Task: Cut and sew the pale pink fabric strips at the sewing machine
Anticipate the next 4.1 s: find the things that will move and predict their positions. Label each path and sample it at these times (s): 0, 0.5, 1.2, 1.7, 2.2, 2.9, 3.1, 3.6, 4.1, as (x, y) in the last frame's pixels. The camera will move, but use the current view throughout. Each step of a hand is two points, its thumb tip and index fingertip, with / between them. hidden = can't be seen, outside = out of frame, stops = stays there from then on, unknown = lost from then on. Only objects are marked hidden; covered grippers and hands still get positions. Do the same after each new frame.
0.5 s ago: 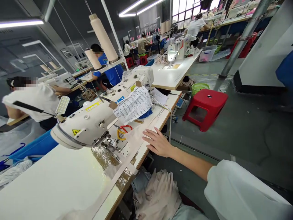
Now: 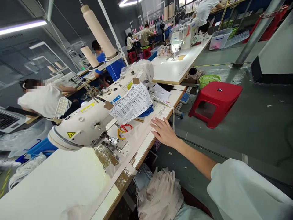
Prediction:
pale pink fabric strip: (123, 165) (116, 176) (123, 182) outside (129, 219) outside outside outside outside
right hand: (152, 131)/(150, 126) (153, 131)/(148, 127) (146, 156)/(147, 153) outside (144, 219)/(140, 219) outside outside outside outside

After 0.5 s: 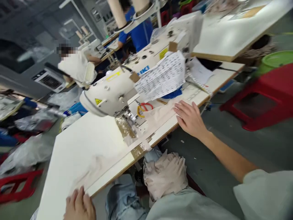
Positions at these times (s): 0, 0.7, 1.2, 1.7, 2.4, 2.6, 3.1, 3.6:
pale pink fabric strip: (130, 147) (136, 154) (137, 193) (138, 182) (154, 205) (139, 198) outside outside
left hand: (87, 194)/(83, 184) (104, 187)/(101, 180) unknown
right hand: (175, 116)/(169, 110) (162, 138)/(163, 136) (152, 190)/(145, 193) (152, 187)/(148, 186) outside (161, 211)/(167, 218) (130, 211)/(133, 210) (128, 209)/(131, 209)

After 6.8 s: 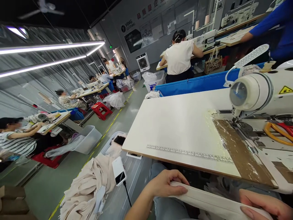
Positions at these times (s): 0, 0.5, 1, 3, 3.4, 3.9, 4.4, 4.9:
red and yellow scissors: (278, 131) (278, 131) (278, 131) (280, 131) outside (261, 202) (262, 205) (252, 206)
pale pink fabric strip: (215, 204) (239, 210) (252, 210) (215, 184) (208, 192) (210, 192) (211, 196) (210, 196)
left hand: (188, 193)/(187, 186) (200, 192)/(190, 189) (202, 179)/(191, 179) (225, 186)/(228, 188) (218, 184)/(214, 186) (217, 186)/(212, 189) (213, 189)/(213, 195) (214, 192)/(211, 200)

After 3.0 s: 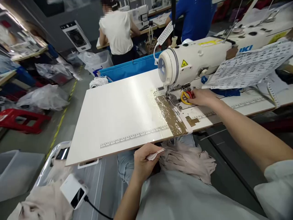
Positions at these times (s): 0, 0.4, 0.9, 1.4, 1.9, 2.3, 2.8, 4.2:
red and yellow scissors: (187, 96) (208, 144) (179, 152) (180, 153) (176, 156) (173, 156) (174, 156) (207, 109)
pale pink fabric strip: (157, 154) (155, 160) (156, 160) (157, 162) (157, 162) (156, 163) (156, 163) (154, 202)
left hand: (162, 151)/(164, 152) (160, 151)/(158, 153) (159, 153)/(158, 156) (157, 157)/(159, 159) (158, 159)/(158, 164) (158, 159)/(160, 161) (158, 158)/(161, 161) (143, 214)/(150, 208)
right hand: (184, 99)/(192, 98) (196, 148)/(204, 143) (177, 152)/(182, 147) (179, 151)/(187, 150) (176, 154)/(183, 152) (172, 156)/(178, 152) (173, 157)/(180, 153) (161, 172)/(158, 172)

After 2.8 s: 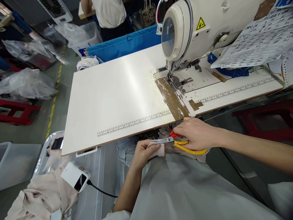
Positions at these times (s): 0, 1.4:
red and yellow scissors: (179, 141) (218, 90)
pale pink fabric strip: (158, 149) (156, 182)
left hand: (161, 144)/(163, 146) (147, 196)/(153, 189)
right hand: (175, 142)/(183, 138) (161, 155)/(158, 156)

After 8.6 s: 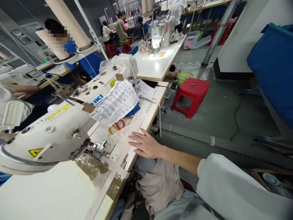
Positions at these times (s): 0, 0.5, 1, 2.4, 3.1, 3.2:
pale pink fabric strip: (114, 170) (117, 164) (100, 194) outside outside outside
right hand: (133, 151)/(129, 144) (140, 129)/(137, 123) (136, 139)/(130, 137) outside outside outside

